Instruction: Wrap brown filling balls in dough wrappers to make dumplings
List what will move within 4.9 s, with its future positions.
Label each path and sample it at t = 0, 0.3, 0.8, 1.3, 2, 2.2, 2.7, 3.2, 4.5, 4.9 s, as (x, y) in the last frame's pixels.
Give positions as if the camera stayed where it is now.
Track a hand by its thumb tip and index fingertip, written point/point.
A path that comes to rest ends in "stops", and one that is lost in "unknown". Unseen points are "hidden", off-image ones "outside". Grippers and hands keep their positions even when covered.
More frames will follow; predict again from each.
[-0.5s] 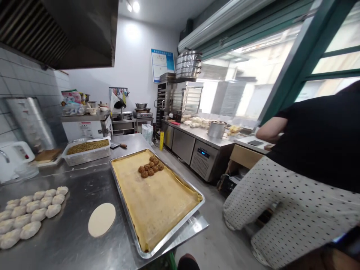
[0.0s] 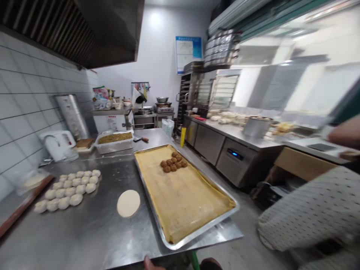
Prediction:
stack of round dough wrappers: (128, 202) (128, 202) (128, 202) (115, 213) (123, 234) (121, 232) (121, 232) (120, 231) (124, 233) (126, 238)

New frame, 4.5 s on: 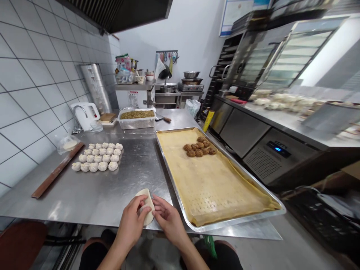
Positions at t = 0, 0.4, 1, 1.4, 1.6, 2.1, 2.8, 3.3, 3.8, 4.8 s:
stack of round dough wrappers: (146, 205) (148, 210) (145, 211) (152, 177) stops
white dough wrapper: hidden hidden (132, 198) (120, 206) (140, 224) (146, 209) (147, 210) hidden hidden (143, 206)
brown filling ball: (191, 153) (191, 153) (191, 153) (191, 153) (191, 153) (191, 153) (191, 153) (191, 153) (195, 153) (143, 209)
left hand: (147, 206)/(147, 198) (146, 203)/(147, 198) (134, 197)/(133, 196) (122, 199)/(118, 191) (133, 209)/(136, 202) (137, 214)/(139, 205) (143, 229)/(152, 221) (192, 166)/(192, 159) (203, 154)/(201, 149) (141, 214)/(143, 200)
right hand: (152, 212)/(152, 196) (150, 209)/(150, 197) (151, 201)/(152, 199) (150, 188)/(156, 177) (149, 200)/(143, 206) (151, 197)/(151, 186) (158, 200)/(155, 188) (155, 204)/(152, 195) (158, 199)/(156, 198) (148, 194)/(144, 190)

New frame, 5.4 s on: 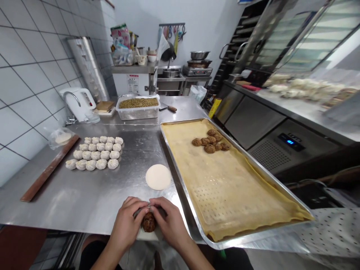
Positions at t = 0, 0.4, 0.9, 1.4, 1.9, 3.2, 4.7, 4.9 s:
white dough wrapper: (148, 229) (150, 232) (150, 231) (152, 230) (155, 232) (158, 231) (159, 223) (161, 232)
brown filling ball: (148, 222) (151, 226) (151, 225) (153, 226) (155, 225) (158, 227) (161, 228) (161, 229)
left hand: (147, 206)/(150, 205) (147, 219)/(152, 216) (148, 218)/(154, 209) (148, 219)/(155, 217) (151, 221)/(158, 215) (155, 224)/(161, 218) (157, 227)/(162, 224) (158, 227)/(166, 218)
right hand: (154, 207)/(149, 204) (155, 212)/(152, 215) (157, 214)/(152, 216) (159, 218)/(154, 217) (161, 216)/(157, 222) (164, 221)/(158, 220) (167, 223)/(161, 223) (168, 223)/(161, 225)

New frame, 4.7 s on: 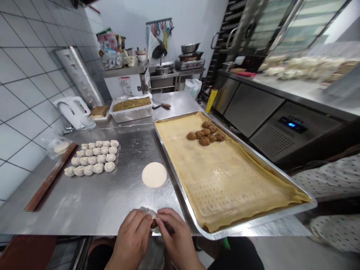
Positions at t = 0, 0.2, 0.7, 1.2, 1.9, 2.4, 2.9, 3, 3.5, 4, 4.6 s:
white dough wrapper: (153, 219) (154, 227) (156, 222) (156, 223) (157, 221) (156, 227) (157, 221) (158, 220) (159, 224) (165, 243) outside
brown filling ball: (154, 224) (154, 224) (156, 226) (155, 226) hidden hidden hidden hidden hidden (163, 235) hidden
left hand: (149, 222)/(155, 219) (150, 223)/(158, 213) (151, 221)/(156, 216) (150, 222)/(156, 218) (151, 221)/(157, 214) (152, 222)/(159, 214) (153, 223)/(159, 217) (153, 223)/(158, 221) (154, 223)/(160, 218) (158, 233)/(166, 231) outside
right hand: (159, 218)/(154, 218) (159, 218)/(153, 220) (166, 228)/(157, 218) (163, 233)/(154, 214) (161, 217)/(156, 221) (161, 219)/(155, 219) (162, 222)/(156, 218) (163, 220)/(158, 221) (161, 217)/(159, 224) (170, 216)/(156, 221) (165, 247)/(153, 256)

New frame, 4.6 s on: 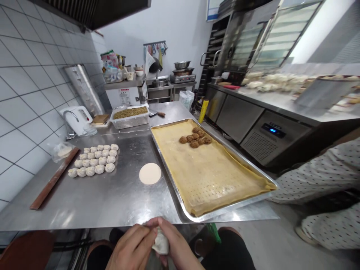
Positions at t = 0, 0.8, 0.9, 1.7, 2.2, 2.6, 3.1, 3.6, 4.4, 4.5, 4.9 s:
stack of round dough wrappers: (150, 173) (150, 173) (150, 173) (150, 173) (150, 173) (150, 173) (150, 173) (150, 173) (141, 193) (140, 203) (141, 211)
white dough wrapper: (160, 241) (164, 255) (164, 256) (163, 255) (162, 253) (157, 244) (110, 178) (66, 179) stops
left hand: (151, 240)/(161, 231) (152, 260)/(161, 251) (152, 261)/(160, 254) (151, 264)/(159, 255) (157, 266)/(163, 255) (153, 254)/(152, 224) (113, 180)/(110, 175) (71, 178)/(62, 176) (83, 194)/(88, 190) (84, 193)/(89, 190) (119, 209)/(124, 206)
right hand: (157, 216)/(149, 228) (160, 226)/(149, 234) (159, 228)/(148, 235) (160, 229)/(153, 243) (158, 223)/(157, 250) (159, 218)/(147, 231) (151, 197)/(148, 204) (142, 201)/(145, 207) (140, 189)/(143, 178) (141, 198)/(142, 189) (145, 202)/(143, 199)

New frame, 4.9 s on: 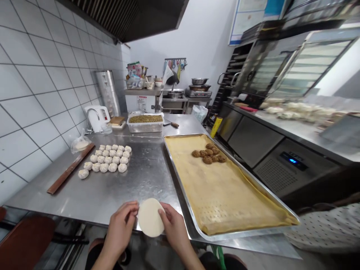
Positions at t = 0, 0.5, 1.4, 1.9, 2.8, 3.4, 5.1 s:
stack of round dough wrappers: (151, 217) (149, 215) (148, 216) (148, 217) (151, 220) (160, 186) (160, 186)
white dough wrapper: hidden hidden hidden hidden (142, 227) (148, 225) (160, 209)
left hand: (133, 210)/(136, 208) (162, 219)/(160, 222) (159, 216)/(160, 224) (158, 216)/(159, 223) (146, 209)/(144, 207) (141, 212)/(143, 205) (157, 224)/(162, 218)
right hand: (159, 208)/(156, 205) (164, 229)/(160, 212) (161, 218)/(158, 208) (160, 216)/(158, 209) (159, 206)/(157, 205) (159, 208)/(149, 213) (172, 202)/(167, 195)

